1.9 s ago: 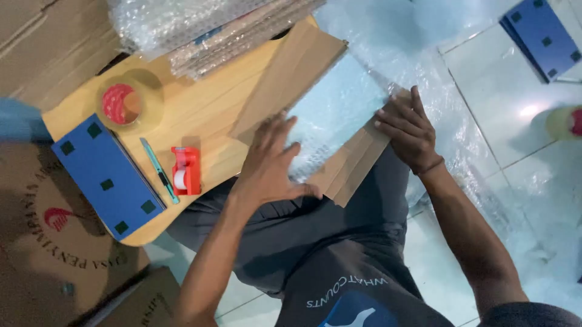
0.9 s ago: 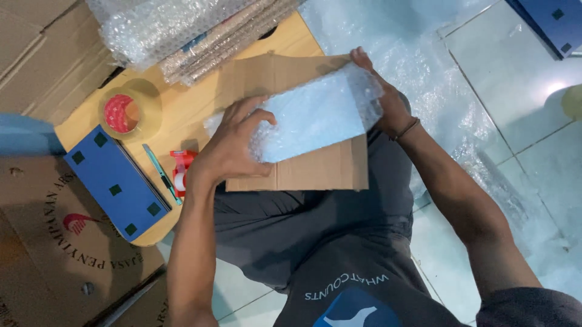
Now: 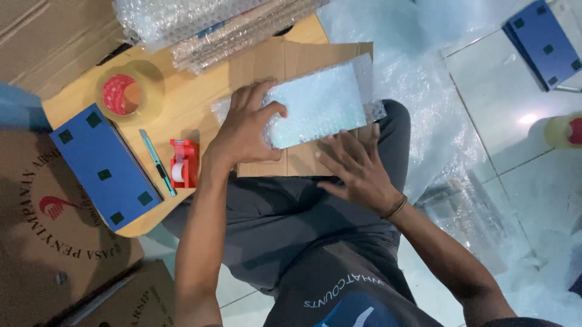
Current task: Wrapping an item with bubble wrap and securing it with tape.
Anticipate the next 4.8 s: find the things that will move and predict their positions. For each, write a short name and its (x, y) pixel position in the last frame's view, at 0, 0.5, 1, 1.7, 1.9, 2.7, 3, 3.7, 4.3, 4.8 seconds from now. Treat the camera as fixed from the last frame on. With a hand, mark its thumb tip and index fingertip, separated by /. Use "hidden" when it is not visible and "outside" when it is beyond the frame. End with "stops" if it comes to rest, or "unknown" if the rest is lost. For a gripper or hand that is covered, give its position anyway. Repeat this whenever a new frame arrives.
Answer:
light blue bubble-wrapped flat item: (305, 107) (305, 112) (307, 102) (297, 106) (296, 104) (295, 101) (293, 101) (289, 100) (296, 101) (297, 102)
brown cardboard sheet: (302, 109) (300, 100) (302, 96) (295, 91) (294, 90) (292, 90) (291, 91) (288, 91) (293, 92) (296, 92)
left hand: (276, 155)/(281, 118) (281, 159)/(286, 122) (300, 149)/(290, 109) (291, 150)/(300, 138) (287, 139)/(292, 135) (288, 131)/(293, 133) (295, 137)/(288, 130) (302, 140)/(289, 128) (294, 121)/(293, 91) (310, 118)/(290, 42)
right hand: (318, 182)/(314, 153) (342, 153)/(347, 139) (347, 143)/(329, 117) (341, 134)/(337, 123) (338, 128)/(337, 119) (336, 123)/(341, 108) (364, 98)/(369, 84) (315, 153)/(310, 89) (316, 124)/(313, 81) (319, 127)/(318, 84)

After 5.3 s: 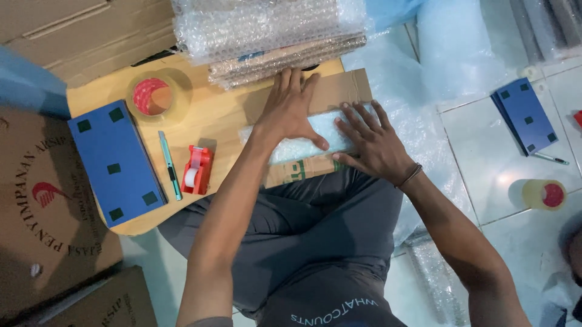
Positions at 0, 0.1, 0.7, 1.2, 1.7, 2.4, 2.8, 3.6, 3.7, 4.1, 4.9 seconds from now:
light blue bubble-wrapped flat item: (314, 136) (314, 138) (323, 136) (331, 140) (322, 146) (323, 143) (324, 143) (315, 146) (313, 146) (304, 147) (291, 151)
brown cardboard sheet: (313, 128) (313, 129) (314, 131) (317, 133) (315, 137) (313, 137) stops
left hand: (327, 151)/(315, 76) (327, 151)/(313, 72) (318, 145)/(316, 97) (323, 135)/(320, 128) (325, 141)/(316, 137) (326, 156)/(321, 133) (327, 151)/(323, 130) (327, 154)/(310, 120) (327, 152)/(311, 120) (322, 147)/(308, 117) (216, 180)/(177, 165)
right hand: (333, 158)/(338, 122) (332, 159)/(336, 124) (327, 153)/(334, 120) (333, 157)/(349, 142) (329, 151)/(339, 120) (328, 152)/(340, 126) (327, 180)/(324, 110) (322, 171)/(315, 124) (320, 168)/(314, 126) (318, 164)/(310, 133) (314, 155)/(313, 135)

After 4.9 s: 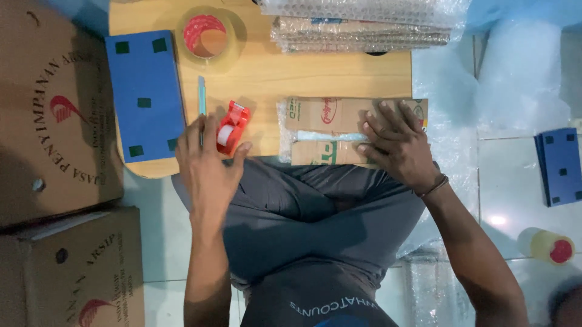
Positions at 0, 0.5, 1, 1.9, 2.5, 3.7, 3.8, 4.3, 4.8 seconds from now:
brown cardboard sheet: (356, 130) (355, 129) (353, 125) (338, 134) stops
clear packing tape roll with red core: (207, 38) (207, 40) (218, 69) (394, 94) (400, 118) (372, 134) (370, 134) (364, 138) (364, 140)
left hand: (251, 144)/(217, 116) (235, 70)/(220, 47) (246, 92)/(227, 87) (374, 113)/(379, 108) (377, 127)/(388, 123) (354, 125)/(370, 122) (353, 124)/(368, 121) (348, 125)/(364, 125) (350, 127)/(364, 129)
right hand: (355, 149)/(360, 128) (361, 150)/(360, 127) (349, 142)/(358, 121) (398, 138)/(399, 140) (399, 122)/(398, 99) (383, 132)/(385, 149) (382, 129)/(376, 145) (369, 130)/(366, 146) (358, 129)/(365, 142)

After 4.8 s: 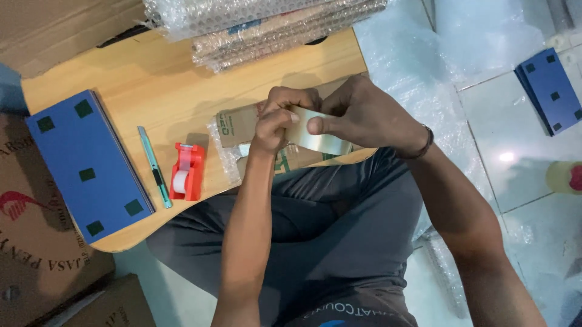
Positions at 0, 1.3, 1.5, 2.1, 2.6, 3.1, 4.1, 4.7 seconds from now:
clear packing tape roll with red core: (320, 132) (317, 135) (316, 136) (323, 131) (319, 134) (324, 134) (323, 127) (332, 123)
left hand: (300, 123)/(318, 120) (291, 120)/(305, 110) (300, 120)/(307, 128) (297, 113)/(320, 107) (299, 116)/(314, 124) (307, 107)/(321, 101) (298, 100)/(311, 114) (323, 111)/(319, 106)
right hand: (310, 123)/(325, 132) (315, 132)/(326, 132) (305, 134)/(327, 135) (341, 115)/(312, 114) (346, 113)/(321, 111) (322, 119)/(312, 108) (314, 103)/(311, 97) (321, 98)/(318, 84)

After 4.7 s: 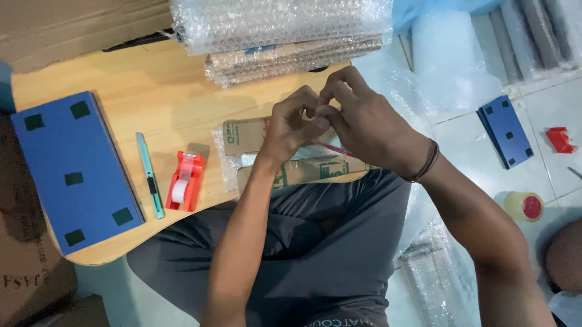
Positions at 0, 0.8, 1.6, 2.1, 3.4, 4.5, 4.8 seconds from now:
clear packing tape roll with red core: (335, 136) (365, 139) (376, 154) (397, 160) (425, 181) (392, 206) (350, 219)
left hand: (326, 124)/(323, 120) (322, 115)/(311, 123) (321, 109)/(303, 126) (319, 118)/(306, 124) (331, 138)/(323, 132) (306, 135)/(301, 125) (288, 139)/(296, 129)
right hand: (327, 112)/(326, 99) (354, 138)/(366, 60) (367, 148)/(382, 161) (399, 177)/(404, 167) (390, 199)/(408, 188) (352, 247)/(369, 213) (385, 276)/(361, 231)

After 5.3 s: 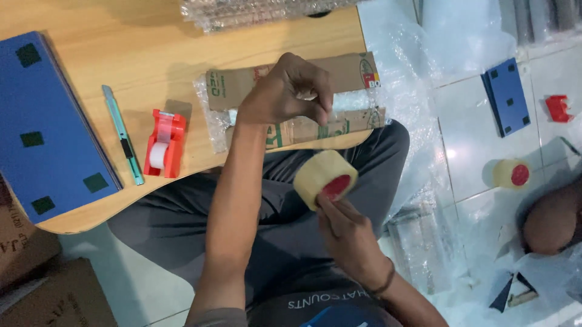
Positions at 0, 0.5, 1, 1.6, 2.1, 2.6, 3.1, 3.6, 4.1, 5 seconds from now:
clear packing tape roll with red core: (326, 180) (296, 161) (296, 163) (284, 165) (283, 171) (314, 174) (339, 182) (339, 233) (319, 131) (346, 98)
left hand: (330, 128)/(325, 112) (316, 149)/(325, 136) (316, 166)/(314, 151) (306, 163)/(307, 155) (307, 172)/(309, 160) (285, 136)/(323, 114) (292, 59)/(313, 68) (323, 55)/(319, 57) (305, 97)/(331, 90) (334, 103)/(324, 62)
right hand: (321, 217)/(317, 196) (329, 182)/(331, 170) (316, 142)/(333, 131) (310, 147)/(328, 138) (304, 155)/(326, 143) (329, 167)/(353, 154) (374, 198)/(419, 200) (392, 235)/(439, 234) (373, 102)/(425, 100) (395, 11)/outside

